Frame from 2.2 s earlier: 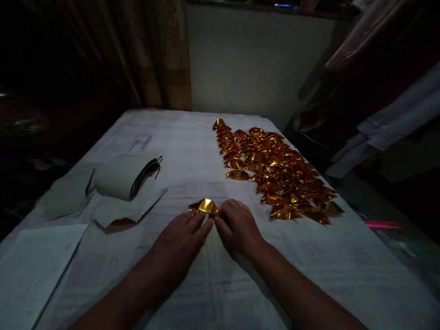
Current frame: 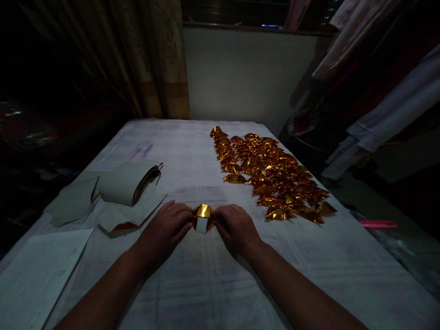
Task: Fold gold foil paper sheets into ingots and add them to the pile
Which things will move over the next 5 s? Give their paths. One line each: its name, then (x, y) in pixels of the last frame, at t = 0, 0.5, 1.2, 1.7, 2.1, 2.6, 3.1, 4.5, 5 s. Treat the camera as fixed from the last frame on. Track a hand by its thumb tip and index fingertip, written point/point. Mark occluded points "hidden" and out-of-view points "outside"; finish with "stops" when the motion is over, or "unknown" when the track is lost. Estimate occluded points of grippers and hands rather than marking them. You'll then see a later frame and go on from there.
left hand: (190, 222)/(195, 221) (192, 227)/(198, 222) (196, 228)/(194, 226) (191, 223)/(195, 224) (193, 222)/(191, 224) (192, 217)/(192, 216) (195, 218)/(203, 212) (195, 238)/(198, 221) (194, 240)/(193, 237)
right hand: (215, 218)/(215, 220) (212, 234)/(204, 224) (208, 234)/(204, 221) (210, 225)/(207, 222) (214, 221)/(212, 221) (217, 214)/(214, 209) (205, 225)/(201, 207) (211, 232)/(211, 212) (213, 234)/(214, 218)

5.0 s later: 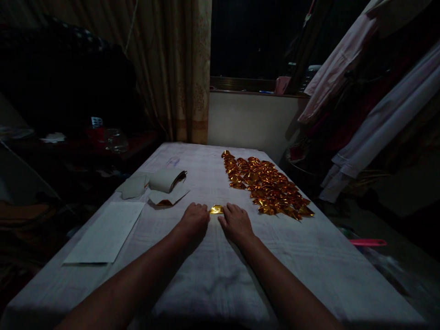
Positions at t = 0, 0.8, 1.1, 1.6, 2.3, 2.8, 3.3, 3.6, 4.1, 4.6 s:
left hand: (207, 218)/(206, 218) (208, 212)/(208, 213) (208, 210)/(209, 212) (212, 206)/(212, 204) (215, 208)/(217, 205) (210, 216)/(214, 208) (213, 215)/(217, 209) (211, 212)/(213, 205) (217, 214)/(219, 204) (213, 205)/(211, 202)
right hand: (220, 216)/(221, 208) (223, 218)/(219, 212) (223, 215)/(220, 211) (227, 205)/(226, 208) (221, 213)/(222, 201) (223, 213)/(222, 201) (222, 217)/(221, 205) (225, 215)/(225, 203) (225, 215)/(224, 203) (226, 208)/(224, 204)

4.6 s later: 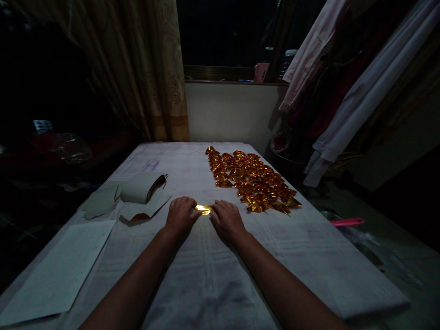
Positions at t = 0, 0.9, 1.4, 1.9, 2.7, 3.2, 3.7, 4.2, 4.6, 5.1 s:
gold foil ingot: (203, 210) (205, 211) (206, 210) (207, 209) (207, 211) (206, 213) (206, 212) (206, 213) (208, 210) (224, 190)
left hand: (199, 211)/(196, 208) (200, 213)/(197, 212) (199, 210)/(198, 211) (199, 210)/(198, 207) (198, 210)/(196, 215) (197, 210)/(195, 216) (198, 211)/(197, 217) (200, 213)/(198, 217) (198, 210)/(196, 215) (198, 210)/(196, 215)
right hand: (212, 212)/(210, 208) (214, 212)/(210, 209) (215, 212)/(210, 209) (217, 211)/(211, 207) (216, 210)/(212, 210) (215, 211)/(211, 212) (215, 212)/(210, 213) (213, 212)/(209, 213) (218, 211)/(214, 212) (233, 189)/(233, 191)

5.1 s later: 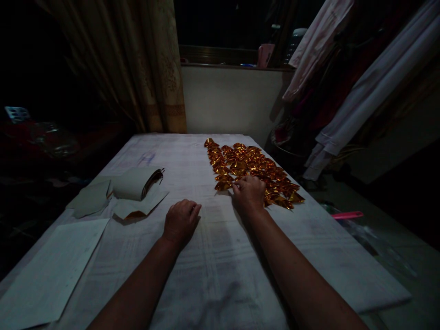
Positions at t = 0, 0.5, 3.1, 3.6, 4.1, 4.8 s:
creased foil paper sheet: (137, 206) (137, 206) (137, 206) (137, 206) (132, 194) (150, 194)
thick stack of foil paper: (136, 182) (136, 182) (127, 159) (98, 190) (96, 180) (87, 175)
left hand: (197, 206)/(195, 211) (196, 206)/(195, 212) (132, 159)/(127, 155) (123, 187)/(118, 185) (122, 192)/(112, 190) (123, 191)/(114, 188)
right hand: (234, 184)/(233, 186) (235, 181)/(235, 184) (212, 204)/(208, 204) (213, 204)/(209, 205) (158, 192)/(164, 182) (169, 193)/(177, 180)

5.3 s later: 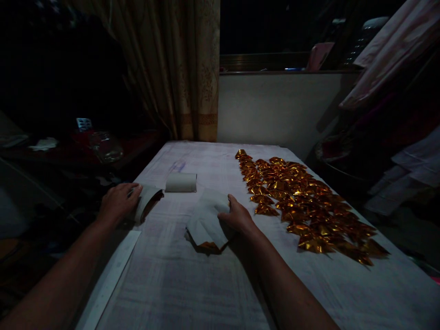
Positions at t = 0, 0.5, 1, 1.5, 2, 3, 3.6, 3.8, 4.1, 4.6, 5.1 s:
creased foil paper sheet: (208, 225) (209, 225) (209, 225) (209, 224) (209, 223) (217, 234) (223, 233) (222, 233) (218, 229) (227, 219) (227, 219)
thick stack of foil paper: (141, 202) (147, 203) (144, 200) (144, 200) (136, 212) (139, 203) stops
thin curled stack of foil paper: (181, 182) (181, 182) (184, 182) (152, 190) (149, 197) (198, 208) (181, 213) (184, 218) (184, 218) (180, 218) (181, 214)
left hand: (140, 187)/(138, 187) (147, 192)/(138, 187) (177, 176)/(170, 169) (149, 181)/(152, 170) (149, 195)/(152, 188) (194, 200)/(192, 192) (174, 193)/(170, 185) (175, 199)/(172, 189) (176, 205)/(178, 197) (186, 219)/(185, 208) (192, 229)/(192, 213)
right hand: (219, 215)/(228, 195) (220, 215)/(228, 195) (220, 215)/(227, 196) (220, 215)/(227, 196) (220, 214)/(227, 195) (229, 217)/(233, 223) (235, 216)/(236, 222) (234, 216)/(235, 221) (232, 212)/(231, 209) (189, 200)/(187, 192) (190, 199)/(189, 191)

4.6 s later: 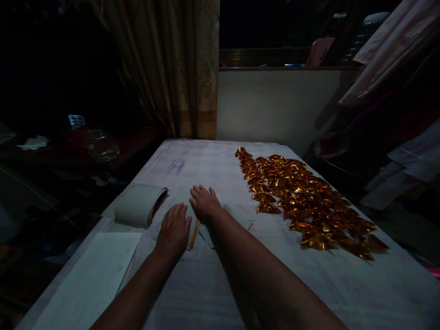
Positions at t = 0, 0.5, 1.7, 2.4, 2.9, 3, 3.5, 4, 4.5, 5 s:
creased foil paper sheet: (234, 220) (234, 220) (234, 220) (234, 220) (234, 220) (234, 220) (234, 220) (222, 231) (224, 234) (236, 230)
thick stack of foil paper: (140, 204) (140, 204) (140, 202) (145, 199) (147, 201) (147, 201) (146, 203) (147, 200) (152, 202) (152, 202)
left hand: (189, 219)/(187, 208) (194, 229)/(193, 212) (151, 201)/(147, 190) (162, 196)/(159, 196) (164, 193)/(163, 184) (163, 193)/(164, 185) (163, 193)/(161, 189) (159, 191)/(157, 188) (200, 234)/(199, 210) (198, 218)/(198, 203)
right hand: (191, 200)/(188, 191) (192, 198)/(190, 190) (158, 193)/(161, 177) (179, 197)/(184, 190) (188, 217)/(196, 199) (189, 216)/(195, 196) (189, 215)/(193, 193) (226, 222)/(225, 208) (221, 256)/(219, 236) (235, 241)/(228, 239)

